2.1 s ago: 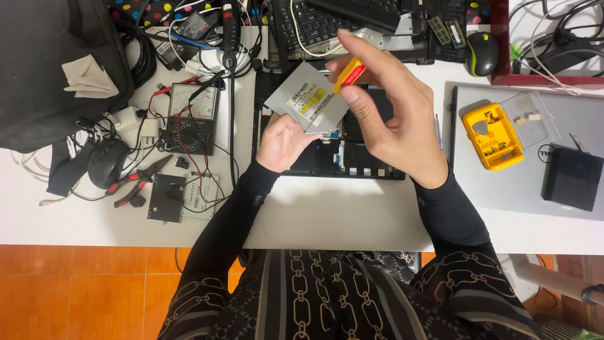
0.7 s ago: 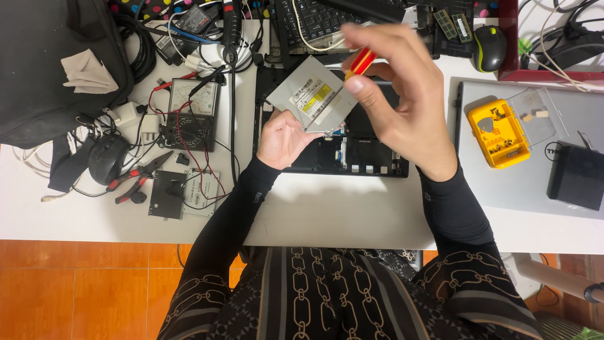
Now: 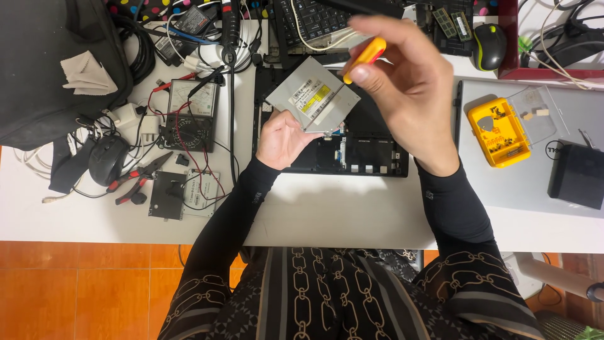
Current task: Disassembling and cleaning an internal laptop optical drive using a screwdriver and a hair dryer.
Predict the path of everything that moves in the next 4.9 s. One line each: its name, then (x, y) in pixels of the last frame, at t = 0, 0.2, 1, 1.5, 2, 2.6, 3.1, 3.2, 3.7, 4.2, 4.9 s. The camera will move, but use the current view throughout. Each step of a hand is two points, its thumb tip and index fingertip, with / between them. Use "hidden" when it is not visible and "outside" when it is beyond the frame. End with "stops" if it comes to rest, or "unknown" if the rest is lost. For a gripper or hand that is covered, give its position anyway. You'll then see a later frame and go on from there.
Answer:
silver laptop optical drive: (312, 96) (312, 96) (313, 97) (312, 98) (317, 94) (330, 94) (331, 94) (331, 94) (331, 97) stops
yellow and red screwdriver: (352, 74) (350, 73) (356, 67) (365, 62) (516, 105) outside outside outside outside stops
left hand: (295, 121)/(313, 92) (294, 121)/(312, 92) (294, 122)/(312, 93) (294, 122)/(313, 93) (299, 119)/(319, 91) (316, 115)/(331, 84) (316, 114)/(330, 83) (318, 114)/(332, 83) (317, 116)/(332, 87) stops
right hand: (352, 73)/(357, 33) (351, 69)/(351, 24) (357, 58)/(360, 23) (372, 51)/(377, 8) (603, 55)/outside outside outside outside outside outside outside

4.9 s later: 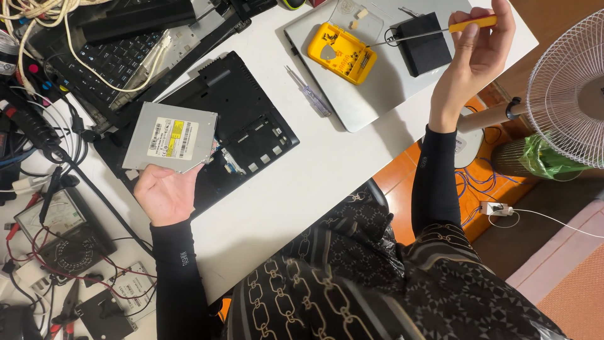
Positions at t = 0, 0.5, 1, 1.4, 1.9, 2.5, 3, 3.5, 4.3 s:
silver laptop optical drive: (171, 138) (150, 138) (105, 153) (120, 146) (126, 140) (125, 138) (131, 138) (135, 139) (138, 138)
yellow and red screwdriver: (453, 28) (405, 5) (171, 99) (129, 157) (118, 150) (113, 137) (118, 142) (107, 177) (94, 174)
left hand: (170, 168)/(166, 127) (159, 171)/(150, 134) (130, 186)/(121, 149) (157, 179)/(135, 148) (165, 173)/(133, 144) (165, 171)/(133, 142) (166, 169)/(142, 141) (166, 168)/(139, 141) (166, 173)/(156, 146)
right hand: (470, 24)/outside (436, 0)/outside (179, 92)/(181, 36) (125, 153)/(122, 111) (108, 146)/(101, 112) (105, 140)/(101, 102) (112, 153)/(104, 100) (103, 176)/(77, 149) (97, 172)/(53, 159)

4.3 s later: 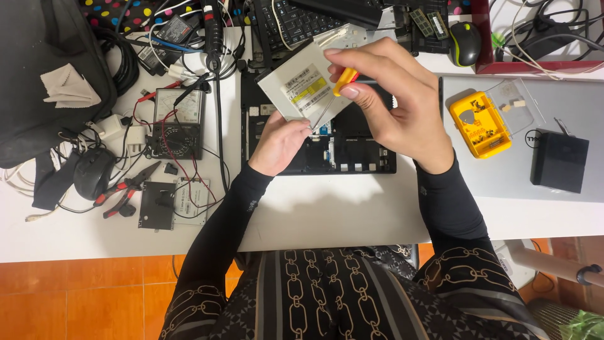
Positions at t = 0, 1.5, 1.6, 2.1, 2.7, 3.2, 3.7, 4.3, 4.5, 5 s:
yellow and red screwdriver: (341, 85) (331, 94) (333, 94) (332, 84) (333, 89) (338, 84) (336, 87) (339, 79) (339, 81) (345, 76)
right hand: (341, 85)/(335, 59) (324, 107)/(315, 78) (321, 108)/(318, 84) (336, 92)/(318, 51) (326, 98)/(323, 67) (335, 86)/(331, 47) (337, 94)/(331, 59) (334, 86)/(332, 50) (341, 85)/(333, 53) (346, 74)/(345, 37)

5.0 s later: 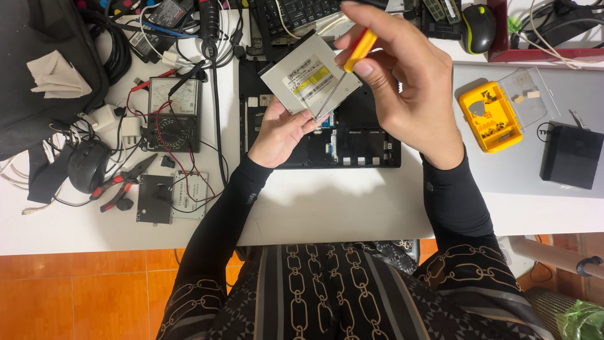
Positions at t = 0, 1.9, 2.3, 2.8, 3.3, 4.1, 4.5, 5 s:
silver laptop optical drive: (310, 77) (320, 77) (326, 80) (327, 79) (323, 82) stops
yellow and red screwdriver: (352, 62) hidden outside outside outside outside outside outside
left hand: (305, 111)/(304, 87) (313, 111)/(316, 85) (320, 113)/(324, 84) (318, 111)/(322, 82) (315, 113)/(319, 84) stops
right hand: (353, 61)/(353, 18) outside outside outside outside outside outside outside

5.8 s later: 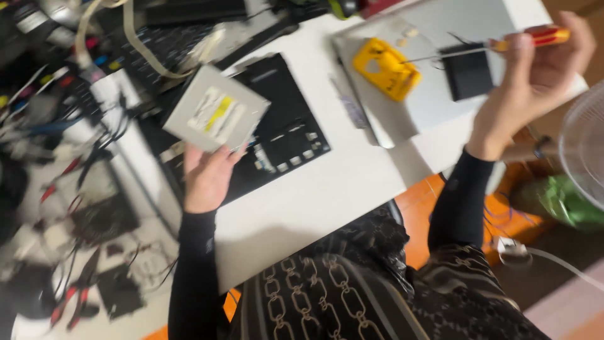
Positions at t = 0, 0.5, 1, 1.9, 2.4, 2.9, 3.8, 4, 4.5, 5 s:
silver laptop optical drive: (217, 111) (194, 128) (192, 146) (124, 122) (128, 128) (140, 121) stops
yellow and red screwdriver: (500, 45) (342, 32) (228, 88) (216, 59) (220, 96) (203, 112) (202, 111) (202, 112) (199, 116) (191, 135)
left hand: (224, 149)/(208, 116) (213, 167)/(204, 134) (173, 172)/(184, 139) (175, 145)/(162, 123) (183, 149)/(169, 129) (192, 148)/(180, 130) stops
right hand: (520, 35)/(558, 17) outside (197, 108)/(241, 101) (205, 79)/(205, 63) (228, 90)/(231, 45) (206, 112)/(200, 73) (203, 112)/(200, 73) (200, 112)/(200, 73) (191, 118)/(200, 81) (185, 147)/(192, 105)

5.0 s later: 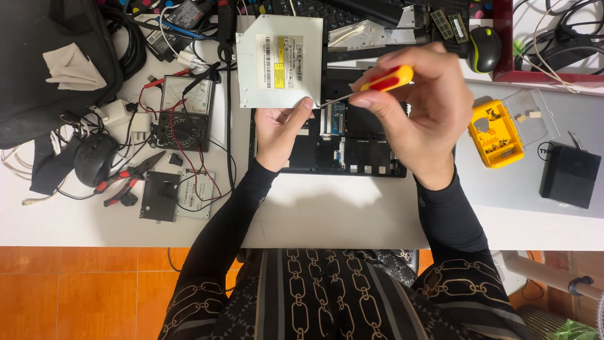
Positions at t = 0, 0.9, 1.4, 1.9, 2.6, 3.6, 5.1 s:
yellow and red screwdriver: (372, 86) (361, 91) (371, 80) (365, 81) (370, 74) (374, 73) (375, 69)
right hand: (358, 93)/(395, 62) (353, 94)/(361, 80) (370, 79)/(374, 65) (355, 86)/(373, 48) (366, 79)/(378, 39) (364, 79)/(366, 39) (364, 80)/(375, 27)

